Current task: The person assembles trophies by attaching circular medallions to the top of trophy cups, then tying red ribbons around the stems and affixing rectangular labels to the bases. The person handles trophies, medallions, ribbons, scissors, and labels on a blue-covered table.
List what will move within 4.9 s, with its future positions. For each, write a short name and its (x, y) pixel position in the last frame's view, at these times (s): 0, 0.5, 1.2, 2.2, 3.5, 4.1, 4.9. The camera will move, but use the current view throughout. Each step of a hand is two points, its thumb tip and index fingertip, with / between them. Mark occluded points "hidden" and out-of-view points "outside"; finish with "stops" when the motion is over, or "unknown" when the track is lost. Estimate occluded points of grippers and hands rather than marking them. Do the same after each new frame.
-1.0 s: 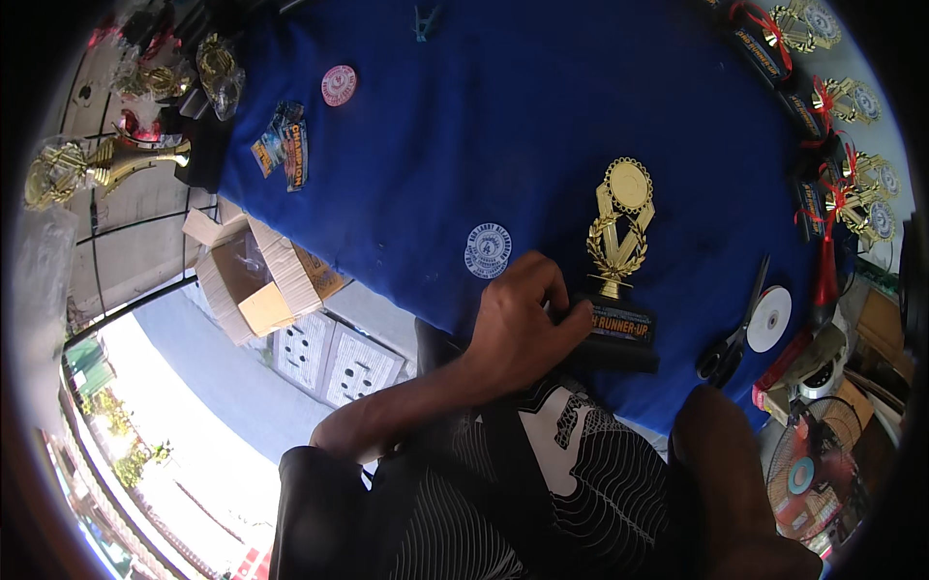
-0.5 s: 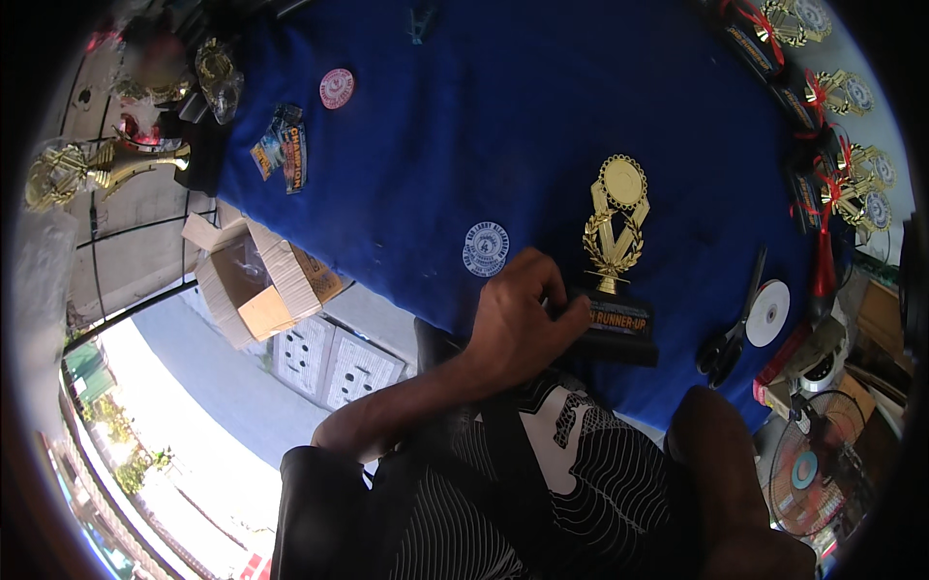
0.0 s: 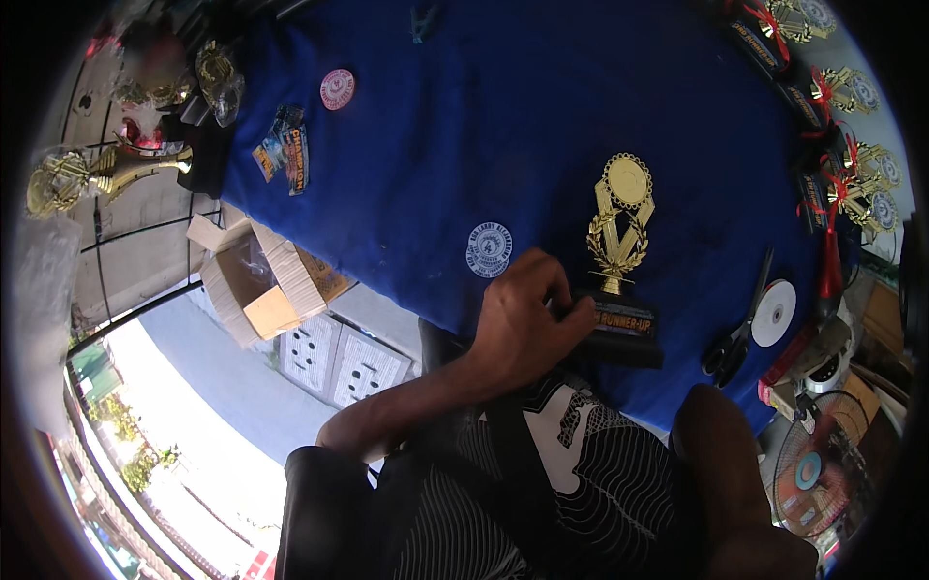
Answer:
gold wreath trophy with black 7th runner-up base: (614, 273) (614, 270) (616, 274) (618, 281) (638, 270) (635, 215) (612, 263)
left hand: (583, 302)/(554, 302) (582, 368)/(577, 268) (567, 362)/(585, 284) (573, 367)/(590, 285) (210, 267)/(213, 260) (185, 220)/(162, 200) (484, 266)/(495, 222)

